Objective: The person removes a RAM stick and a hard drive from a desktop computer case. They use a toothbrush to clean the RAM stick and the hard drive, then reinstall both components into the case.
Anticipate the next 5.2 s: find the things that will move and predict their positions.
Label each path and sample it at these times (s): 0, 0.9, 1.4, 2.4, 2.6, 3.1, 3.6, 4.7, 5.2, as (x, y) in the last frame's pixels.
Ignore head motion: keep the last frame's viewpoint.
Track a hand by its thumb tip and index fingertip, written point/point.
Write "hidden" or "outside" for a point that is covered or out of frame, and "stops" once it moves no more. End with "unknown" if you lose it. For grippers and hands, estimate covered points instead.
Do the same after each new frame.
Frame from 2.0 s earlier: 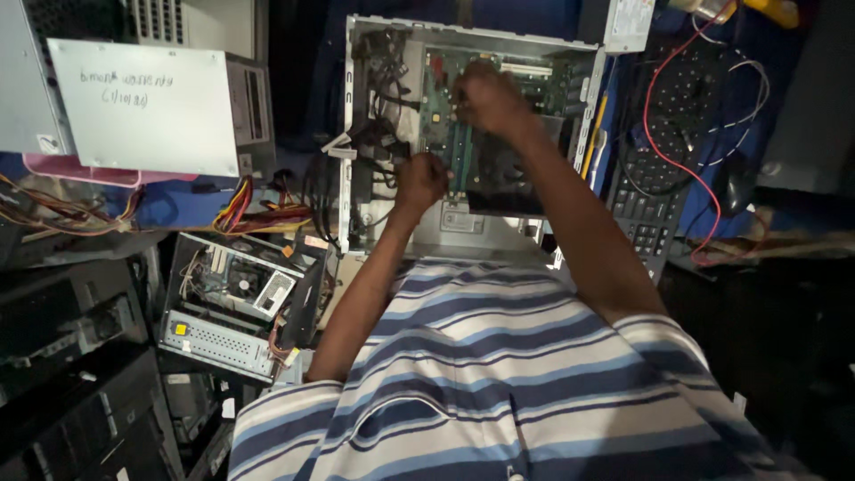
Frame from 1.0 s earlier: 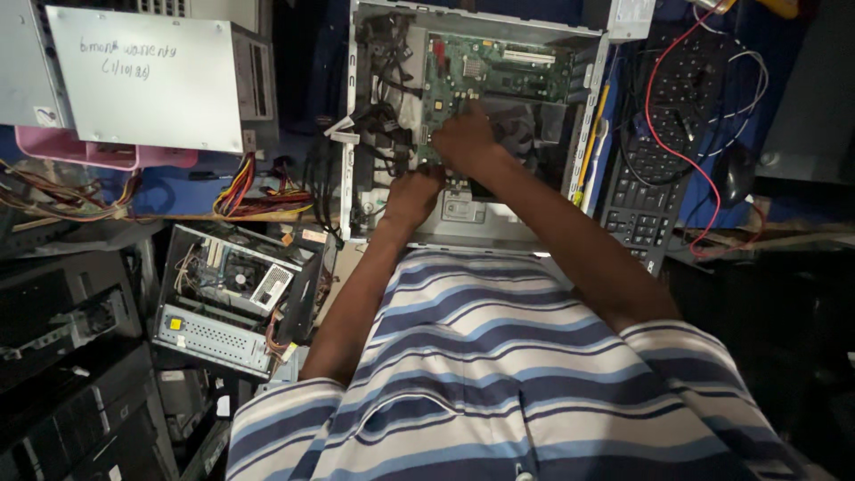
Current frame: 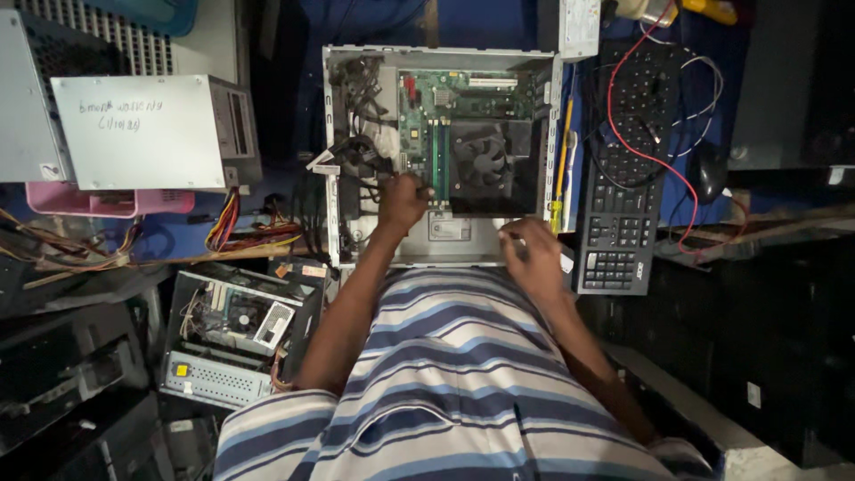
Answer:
left hand: (430, 193)/(421, 196) (343, 234)/(329, 173) (309, 262)/(283, 186) (377, 217)/(348, 186) (374, 213)/(338, 185) (365, 210)/(337, 201) (353, 210)/(346, 213) (349, 205)/(343, 208) (350, 203)/(346, 214)
right hand: (502, 235)/(505, 231) (793, 158)/(807, 150) (795, 134)/(814, 114) (524, 203)/(570, 167) (523, 200)/(564, 163) (528, 202)/(567, 166) (549, 191)/(575, 172) (549, 187)/(557, 183) (482, 105)/(513, 66)

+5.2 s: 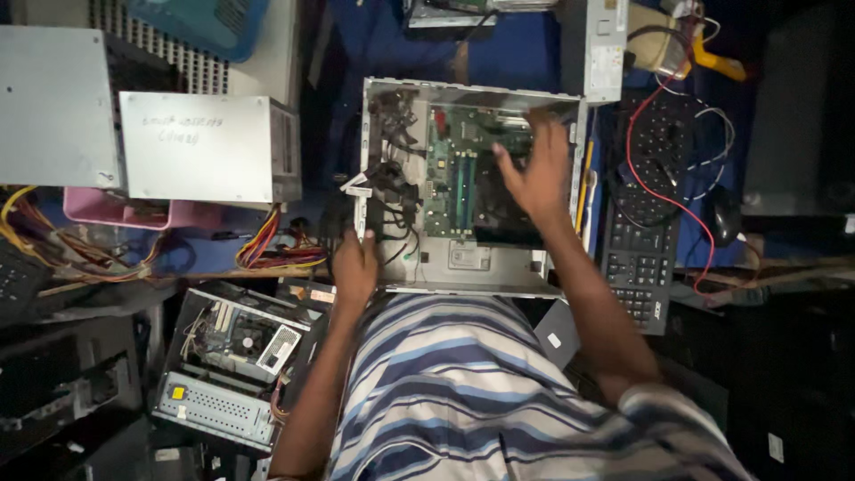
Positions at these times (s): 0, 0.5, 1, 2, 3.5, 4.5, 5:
hard drive with green circuit board: (457, 5) outside outside (535, 95) (469, 298) (458, 291) (459, 290)
white and blue toothbrush: (590, 203) (590, 203) (590, 203) hidden (594, 199) (518, 265) (509, 256)
left hand: (368, 232)/(363, 242) (372, 239)/(366, 249) (369, 239)/(365, 250) (371, 237)/(364, 245) (428, 282)/(484, 245) (419, 280)/(483, 271) (419, 284)/(482, 273)
right hand: (500, 149)/(530, 116) (437, 27)/outside (422, 2)/outside (602, 134)/(542, 113) (608, 220)/(610, 219) (546, 285)/(541, 283) (541, 289)/(540, 282)

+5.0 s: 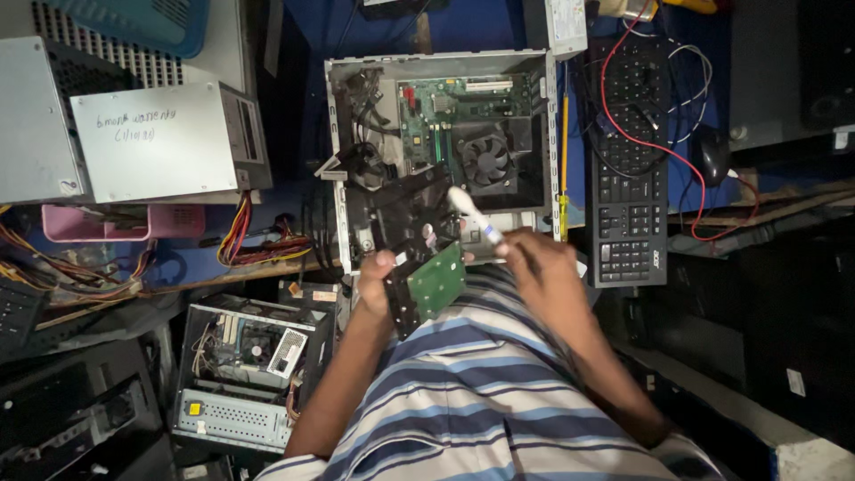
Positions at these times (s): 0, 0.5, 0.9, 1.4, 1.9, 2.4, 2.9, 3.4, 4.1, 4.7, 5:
hard drive with green circuit board: (417, 249) (417, 253) (427, 259) (419, 253) (414, 256) (424, 256) (471, 276) (525, 206) (517, 217) (430, 233) (417, 227)
white and blue toothbrush: (486, 227) (501, 199) (497, 233) (493, 222) (487, 237) (512, 213) (538, 209) (621, 247) (613, 358) (494, 277) (492, 271)
left hand: (386, 254)/(450, 239) (368, 258)/(437, 228) (385, 259)/(462, 233) (366, 256)/(416, 240) (367, 253)/(441, 234) (384, 257)/(450, 235) (455, 337)/(534, 235) (464, 252)/(428, 176) (464, 279)/(427, 156) (345, 253)/(430, 201) (344, 253)/(417, 204)
right hand: (507, 244)/(506, 238) (518, 230)/(506, 223) (526, 245)/(520, 239) (516, 238)/(512, 233) (524, 241)/(514, 238) (520, 246)/(511, 240) (518, 270)/(510, 253) (536, 285)/(530, 261) (514, 274)/(546, 249) (520, 275)/(522, 272) (504, 288)/(509, 283)

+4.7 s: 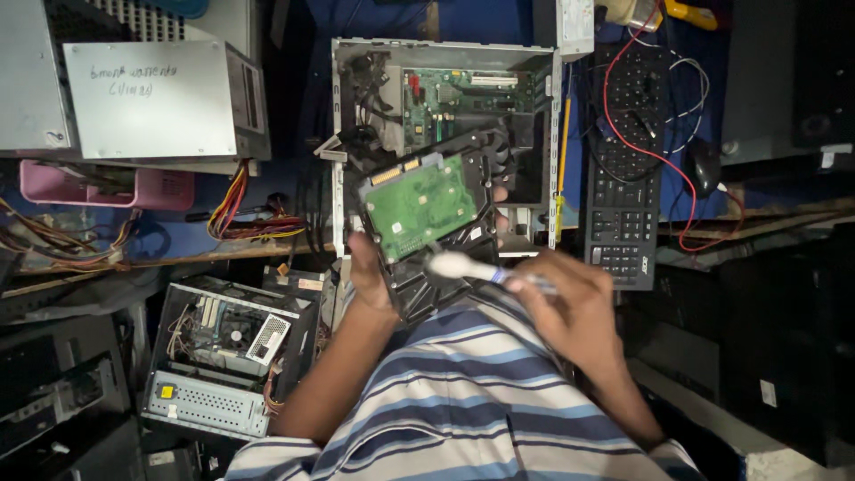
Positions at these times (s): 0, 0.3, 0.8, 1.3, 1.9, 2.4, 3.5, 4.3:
hard drive with green circuit board: (433, 224) (420, 219) (412, 201) (394, 183) (400, 177) (417, 187) (430, 186) (367, 161)
white and blue toothbrush: (492, 274) (489, 268) (479, 269) (483, 298) (494, 260) (495, 247) (489, 251) (492, 272)
left hand: (347, 240)/(433, 193) (345, 240)/(420, 195) (342, 219)/(432, 155) (332, 221)/(406, 104) (351, 233)/(398, 178) (343, 217)/(446, 132) (351, 221)/(452, 142) (269, 209)/(359, 92)
right hand: (522, 270)/(524, 268) (505, 283)/(510, 279) (497, 279)/(500, 274) (510, 294)/(507, 286) (518, 283)/(515, 278) (503, 241)/(515, 225) (509, 252)/(521, 235) (509, 269)/(516, 267)

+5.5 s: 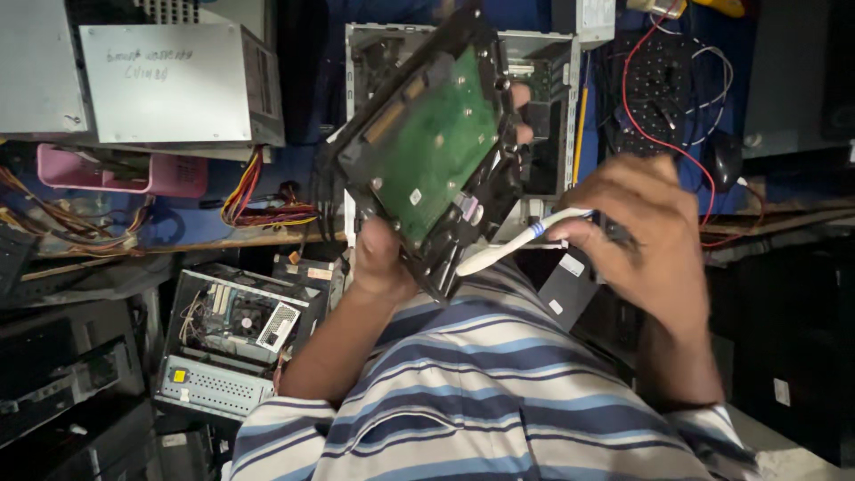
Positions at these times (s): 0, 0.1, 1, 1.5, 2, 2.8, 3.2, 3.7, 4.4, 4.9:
hard drive with green circuit board: (430, 154) (430, 154) (449, 171) (424, 157) (397, 170) (419, 174) (429, 170) (432, 160) (395, 149) (363, 165)
white and blue toothbrush: (528, 235) (520, 258) (512, 265) (500, 295) (530, 247) (534, 251) (549, 236) (547, 229) (518, 226) (550, 223)
left hand: (365, 237)/(425, 167) (364, 231)/(434, 163) (364, 236)/(453, 179) (323, 222)/(370, 162) (314, 257)/(376, 202) (317, 248)/(374, 191) (314, 240)/(366, 179) (313, 241)/(361, 177) (309, 234)/(350, 170) (278, 245)/(311, 189)
right hand: (548, 242)/(558, 229) (550, 238)/(559, 225) (529, 248)/(543, 220) (526, 278)/(542, 255) (555, 238)/(566, 231) (559, 238)/(571, 226) (550, 231)/(564, 222) (568, 225)/(586, 212) (546, 212)/(555, 206) (550, 218)/(561, 215)

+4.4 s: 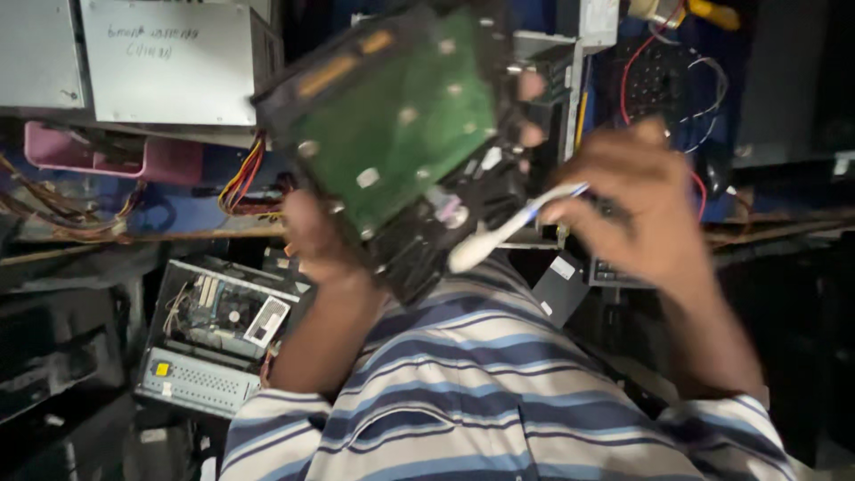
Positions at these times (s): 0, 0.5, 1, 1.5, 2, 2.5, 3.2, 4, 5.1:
hard drive with green circuit board: (398, 138) (363, 154) (404, 111) (461, 126) (466, 92) (456, 74) (448, 63) (462, 78) (490, 97)
white and blue toothbrush: (521, 218) (551, 216) (549, 176) (553, 185) (546, 171) (551, 159) (559, 155) (557, 147) (598, 84)
left hand: (309, 220)/(351, 158) (276, 232)/(309, 177) (320, 150)/(377, 110) (457, 118)/(448, 96) (463, 101)/(455, 77) (456, 95)/(449, 63) (452, 82)/(441, 46) (456, 85)/(448, 57) (484, 111)/(480, 76)
right hand: (550, 204)/(558, 199) (552, 210)/(562, 208) (552, 180)/(566, 179) (568, 188)/(588, 184) (569, 182)/(582, 180) (575, 174)/(597, 169) (580, 168)/(599, 172) (565, 165)/(579, 168) (611, 121)/(607, 125)

